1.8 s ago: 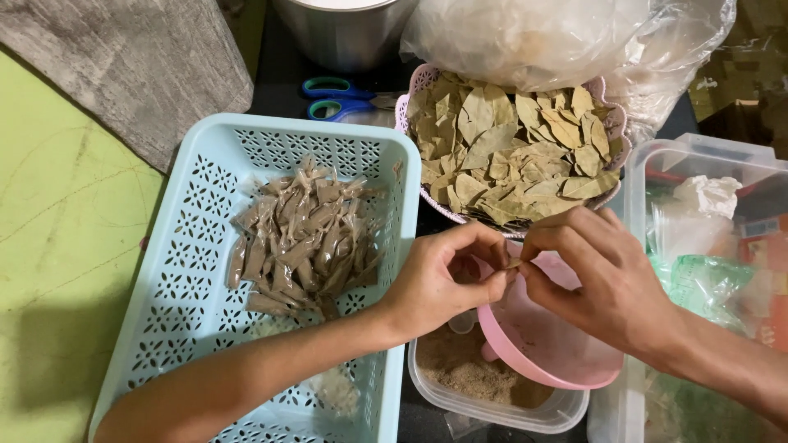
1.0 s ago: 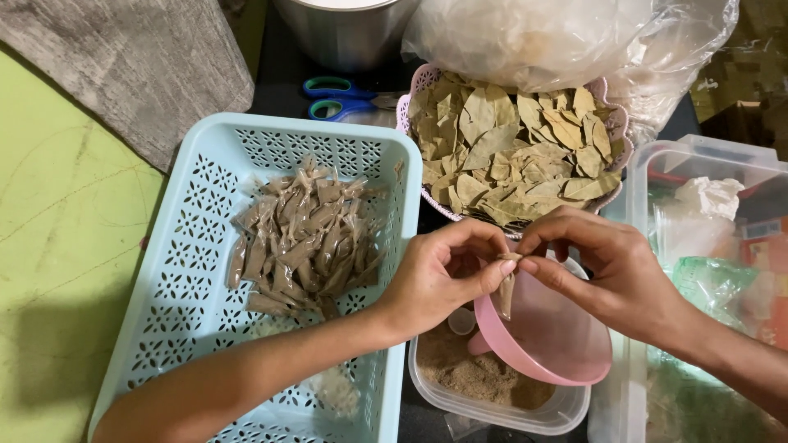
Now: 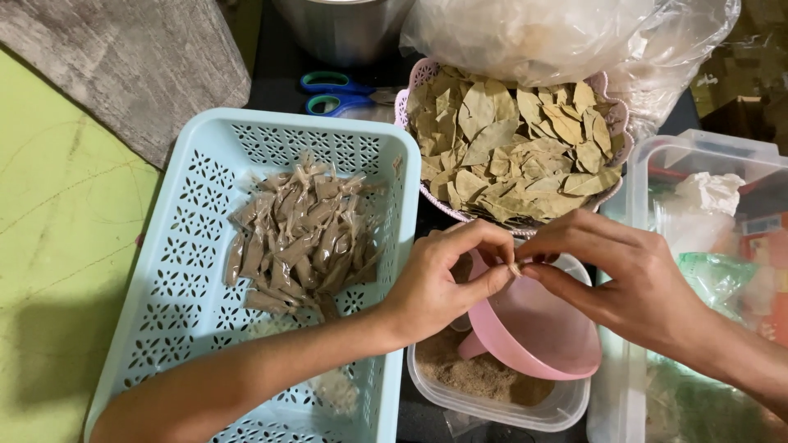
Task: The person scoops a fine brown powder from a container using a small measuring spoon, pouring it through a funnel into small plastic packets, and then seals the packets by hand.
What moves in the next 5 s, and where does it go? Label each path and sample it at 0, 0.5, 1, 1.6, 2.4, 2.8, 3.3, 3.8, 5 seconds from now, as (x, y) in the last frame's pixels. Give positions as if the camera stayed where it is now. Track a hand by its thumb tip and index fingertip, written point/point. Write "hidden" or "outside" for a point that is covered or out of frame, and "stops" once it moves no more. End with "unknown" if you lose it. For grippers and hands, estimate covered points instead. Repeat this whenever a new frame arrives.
small powder-filled plastic packet: (515, 268) (523, 267) (533, 283) (532, 277) (470, 173) hidden hidden hidden hidden
left hand: (513, 276)/(513, 260) (514, 282)/(520, 246) (520, 291)/(533, 274) (525, 295)/(539, 285) (468, 221)/(468, 121) (238, 250)/(268, 162) (234, 350)/(327, 300) (320, 369)/(328, 319) (484, 334)/(498, 316)
right hand: (529, 271)/(520, 246) (548, 255)/(543, 244) (539, 276)/(536, 261) (553, 262)/(551, 250) (560, 251)/(554, 211) (529, 303)/(490, 271) (533, 358)/(488, 320) (526, 356)/(481, 305) (516, 342)/(513, 329)

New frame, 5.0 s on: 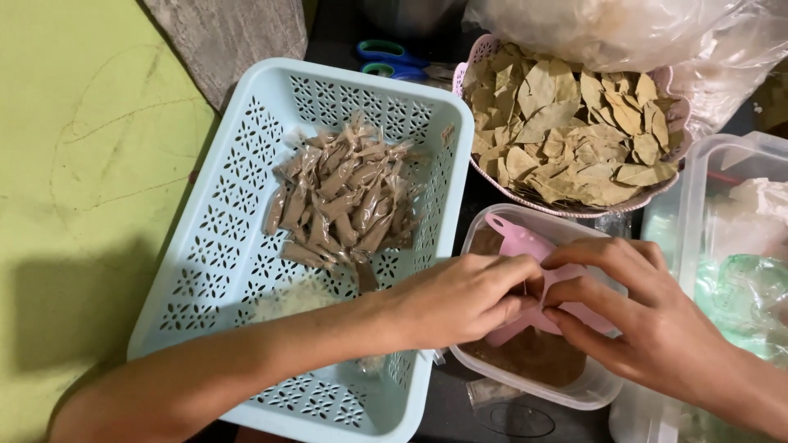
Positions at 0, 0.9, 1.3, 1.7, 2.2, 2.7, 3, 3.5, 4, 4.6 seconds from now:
small empty clear plastic packet: (539, 300) (519, 327) (527, 330) (526, 331) (525, 329) (525, 335) (527, 336) (529, 329) (518, 323) (531, 332)
left hand: (520, 302)/(536, 287) (516, 330)/(519, 334) (507, 324)/(512, 333) (519, 334)/(526, 329) (496, 316)/(521, 321) (515, 333)/(511, 331) (515, 329)/(525, 325) (521, 335)/(522, 330) (525, 328)/(526, 314) (516, 344)/(516, 331)
right hand: (553, 313)/(553, 299) (553, 332)/(534, 328) (522, 338)/(549, 331) (551, 313)/(549, 326) (538, 330)/(545, 313) (526, 333)/(544, 328) (550, 320)/(548, 320) (542, 327)/(550, 311) (597, 333)/(558, 281) (534, 343)/(566, 327)

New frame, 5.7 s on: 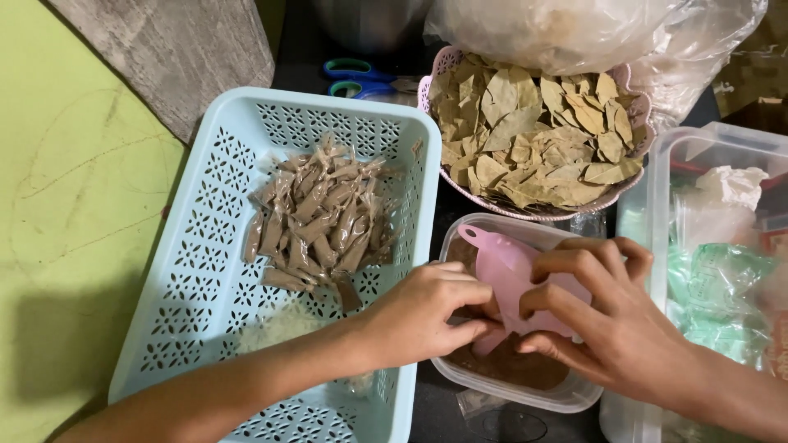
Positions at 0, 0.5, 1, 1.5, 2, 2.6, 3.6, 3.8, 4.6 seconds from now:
small empty clear plastic packet: (497, 324) (502, 323) (507, 326) (513, 330) (505, 328) (503, 328) (511, 330) (508, 331) (500, 321)
left hand: (491, 331)/(494, 323) (485, 325)/(507, 324) (497, 328)/(512, 311) (501, 324)/(513, 310) (500, 333)/(503, 329) (507, 337)/(496, 324) (511, 348)/(496, 329) (513, 345)/(505, 327) (503, 330)/(508, 314)
right hand: (519, 346)/(531, 311) (516, 340)/(516, 312) (525, 339)/(533, 300) (513, 343)/(522, 305) (511, 327)/(518, 314) (530, 315)/(524, 321) (529, 321)/(524, 316) (520, 322)/(528, 317) (534, 349)/(532, 297)

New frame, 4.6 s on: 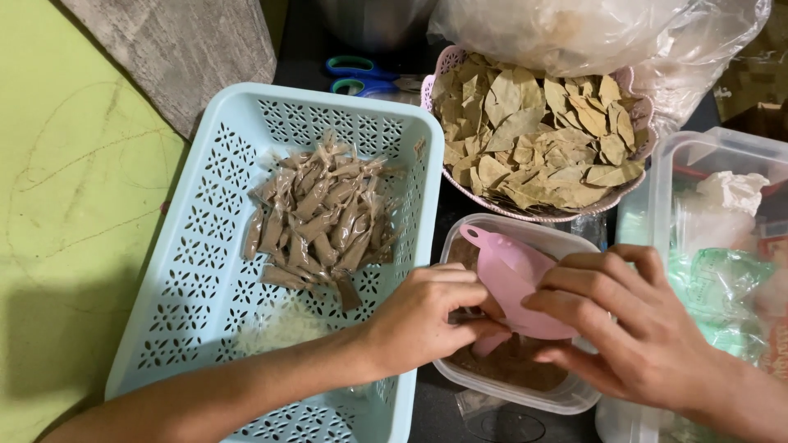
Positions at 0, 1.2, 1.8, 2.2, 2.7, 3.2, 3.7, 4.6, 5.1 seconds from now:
pink plastic funnel: (522, 284) (522, 284) (522, 284) (522, 284) (529, 291) (550, 281) (592, 220) (578, 229) (657, 212)
small empty clear plastic packet: (500, 322) (517, 343) (518, 330) (516, 331) (522, 339) (514, 334) (512, 319) (509, 317) (509, 309)
left hand: (504, 332)/(509, 316) (503, 339)/(511, 325) (509, 334)/(513, 314) (511, 347)/(509, 324) (512, 342)/(512, 326) (503, 334)/(508, 317) (509, 340)/(505, 319) (507, 334)/(500, 313) (503, 326)/(498, 305)
right hand: (534, 351)/(533, 299) (522, 346)/(530, 323) (561, 345)/(549, 295) (536, 328)/(539, 316) (544, 337)/(552, 290) (563, 343)/(582, 313) (569, 289)/(593, 284) (581, 289)/(597, 258) (707, 271)/(713, 222)

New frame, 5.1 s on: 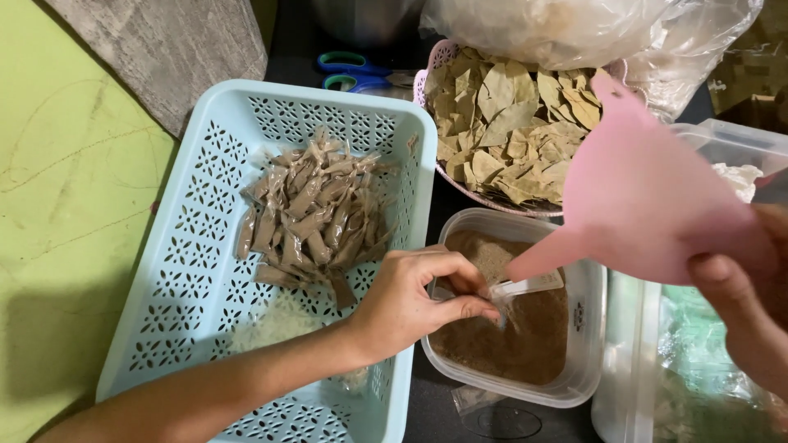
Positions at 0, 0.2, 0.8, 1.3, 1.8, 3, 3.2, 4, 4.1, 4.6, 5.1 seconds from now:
pink plastic funnel: (650, 203) (673, 191) (652, 203) (656, 202) (656, 202) (655, 203) (655, 203) (650, 206) (646, 209) (628, 218) (610, 224)
left hand: (497, 319)/(491, 299) (496, 317)/(488, 297) (494, 312)/(489, 289) (496, 312)/(490, 289) (496, 314)/(495, 287) (499, 318)/(492, 299) (497, 317)/(493, 297) (498, 316)/(494, 291) (498, 316)/(495, 287) (501, 301)/(498, 276) (499, 299)/(498, 275)
right hand: (701, 261)/(706, 212) (754, 244)/(704, 160) (721, 229)/(717, 194) (715, 230)/(714, 207) (720, 250)/(709, 215) (732, 262)/(704, 191) (729, 265)/(713, 201) (720, 285)/(713, 237) (714, 289)/(710, 241) (688, 296)/(673, 256) (649, 298)/(644, 273)

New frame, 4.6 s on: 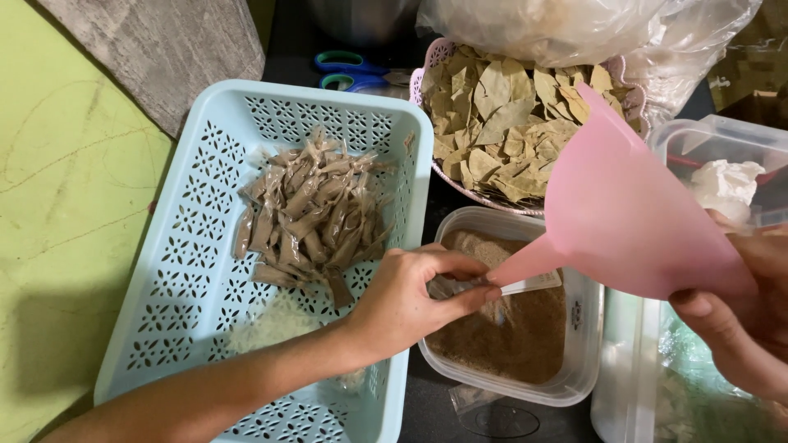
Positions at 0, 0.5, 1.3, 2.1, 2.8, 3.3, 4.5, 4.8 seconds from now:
pink plastic funnel: (625, 215) (605, 221) (628, 193) (436, 265) (418, 281) (413, 276) (405, 284) (402, 283)
small empty clear plastic packet: (490, 299) (488, 297) (478, 289) hidden hidden hidden hidden hidden
small white measuring spoon: (524, 284) (524, 284) (524, 284) (524, 284) hidden hidden (509, 311) (527, 305)
left hand: (496, 299)/(494, 275) (495, 298)/(495, 273) (491, 300)/(501, 270) (357, 289)/(350, 285) (359, 288)/(352, 282) (352, 281)/(360, 277) (317, 205)/(320, 200) (299, 197)/(349, 231)
right hand: (687, 293)/(672, 253) (646, 296)/(642, 271) (677, 242)/(691, 193) (528, 252)/(524, 256) (492, 291)/(501, 280) (475, 302)/(491, 310) (539, 293)/(509, 294) (562, 282)/(534, 290)

